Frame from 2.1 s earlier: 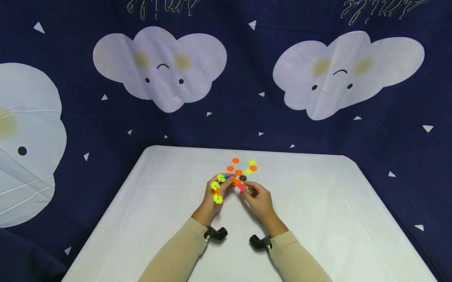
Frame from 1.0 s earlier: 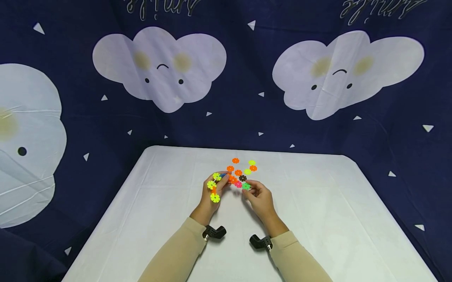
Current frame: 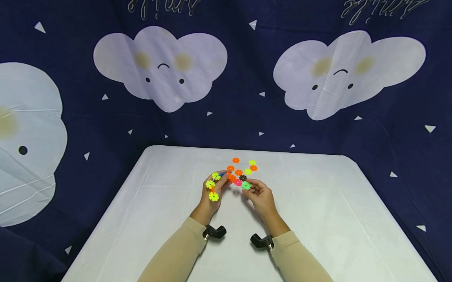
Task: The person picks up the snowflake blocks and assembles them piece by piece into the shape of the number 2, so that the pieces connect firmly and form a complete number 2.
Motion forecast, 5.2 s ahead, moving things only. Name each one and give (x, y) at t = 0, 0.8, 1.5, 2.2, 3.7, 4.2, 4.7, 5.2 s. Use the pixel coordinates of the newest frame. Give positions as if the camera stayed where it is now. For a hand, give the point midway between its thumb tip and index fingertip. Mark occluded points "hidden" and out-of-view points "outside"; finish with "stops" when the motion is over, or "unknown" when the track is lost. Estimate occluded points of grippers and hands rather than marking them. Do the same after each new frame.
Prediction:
multicolored snowflake block assembly: (224, 175) (223, 176) (225, 178) (226, 180) (215, 173) stops
green snowflake block: (246, 186) (247, 185) (245, 187) (245, 190) (233, 186) stops
dark brown snowflake block: (243, 178) (243, 178) (243, 178) (243, 178) (242, 178) (241, 185) (236, 189) (234, 189)
left hand: (228, 173) (228, 173) (230, 175) (230, 180) (219, 170) stops
right hand: (245, 186) (246, 186) (245, 188) (246, 190) (241, 178) (242, 186) (236, 191) (235, 191)

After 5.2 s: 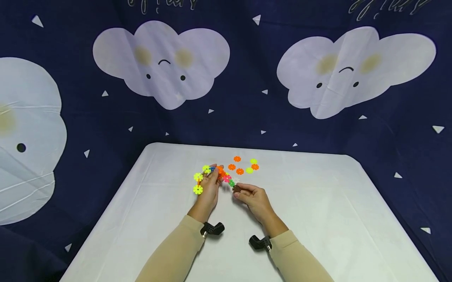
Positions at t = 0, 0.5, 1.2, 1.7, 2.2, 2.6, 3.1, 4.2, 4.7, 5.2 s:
multicolored snowflake block assembly: (215, 170) (215, 169) (216, 171) (220, 169) (223, 168) (224, 168) (218, 169) stops
neon yellow snowflake block: (249, 170) (249, 170) (249, 170) (249, 170) (249, 170) (249, 170) (249, 170) (250, 182) (244, 190) (241, 193)
left hand: (217, 167) (217, 167) (219, 168) (225, 175) stops
right hand: (237, 190) (237, 190) (237, 190) (238, 190) (239, 189) (240, 188) (243, 188) (248, 181) (240, 193) (238, 195)

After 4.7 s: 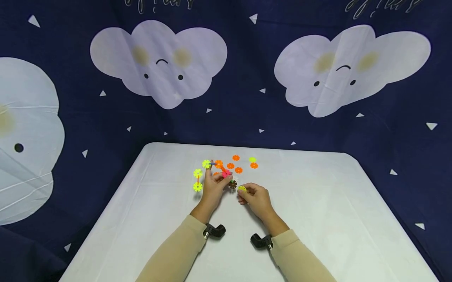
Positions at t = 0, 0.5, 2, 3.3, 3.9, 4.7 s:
neon yellow snowflake block: (242, 189) (239, 191) (242, 190) (234, 186) (231, 181) (235, 183)
orange snowflake block: (254, 165) (254, 165) (254, 165) (253, 175) (236, 191) (238, 190)
left hand: (225, 171) (225, 171) (234, 175) (227, 170) (221, 166) (224, 166)
right hand: (239, 191) (236, 194) (239, 192) (250, 175) (240, 188) (240, 189)

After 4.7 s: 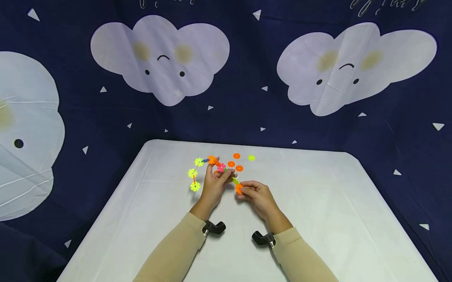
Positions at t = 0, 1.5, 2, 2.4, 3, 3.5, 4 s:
multicolored snowflake block assembly: (213, 161) (244, 155) (217, 146) (221, 148) (236, 154) (240, 157) (245, 161)
green snowflake block: hidden (241, 167) (216, 156) (221, 158) (234, 162) (238, 166) (241, 171)
dark brown snowflake block: (232, 175) (240, 171) (215, 162) (221, 162) (233, 167) (236, 170) (238, 175)
neon yellow snowflake block: (236, 182) (235, 176) (214, 167) (220, 168) (231, 173) (234, 177) (236, 181)
orange snowflake block: (239, 189) (230, 179) (211, 172) (219, 173) (228, 179) (229, 182) (232, 185)
left hand: (225, 165) (237, 176) (218, 167) (224, 169) (233, 175) (236, 179) (239, 183)
right hand: (241, 187) (241, 187) (240, 180) (236, 177) (239, 176) (239, 181) (241, 185)

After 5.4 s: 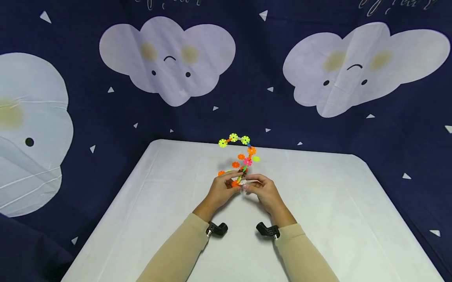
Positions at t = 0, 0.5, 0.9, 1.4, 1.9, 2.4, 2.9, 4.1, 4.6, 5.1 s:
multicolored snowflake block assembly: (249, 160) (244, 160) (246, 161) (248, 163) (250, 165) (251, 167) (248, 162) (238, 154) (236, 155) (240, 157)
green snowflake block: (245, 168) (241, 167) (243, 169) (245, 170) (247, 173) (247, 174) (244, 170) (237, 161) (234, 161) (238, 164)
dark brown snowflake block: (242, 173) (238, 172) (240, 174) (242, 175) (243, 177) (244, 178) (241, 174) (235, 166) (233, 167) (237, 169)
neon yellow snowflake block: (239, 179) (235, 178) (238, 180) (239, 181) (239, 183) (239, 184) (236, 180) (233, 173) stops
orange snowflake block: (235, 184) (231, 183) (233, 184) (234, 185) (234, 186) (233, 187) (232, 184) (230, 178) stops
white snowflake block: (242, 183) (238, 181) (240, 184) (241, 184) (242, 186) (241, 187) (239, 183) (236, 177) stops
orange snowflake block: hidden (244, 169) (248, 174) (250, 181) (248, 184) (247, 186) (246, 182) (242, 174) stops
orange snowflake block: (221, 173) (221, 173) (221, 173) (221, 173) (221, 173) (221, 173) (221, 173) hidden (241, 183) (245, 187)
left hand: (243, 181) (240, 180) (242, 181) (243, 183) (244, 184) (244, 186) (242, 181) (237, 174) (235, 174) (238, 177)
right hand: (246, 182) (249, 169) (247, 173) (252, 181) (250, 183) (249, 186) (249, 182) (226, 189) (236, 184) (240, 187)

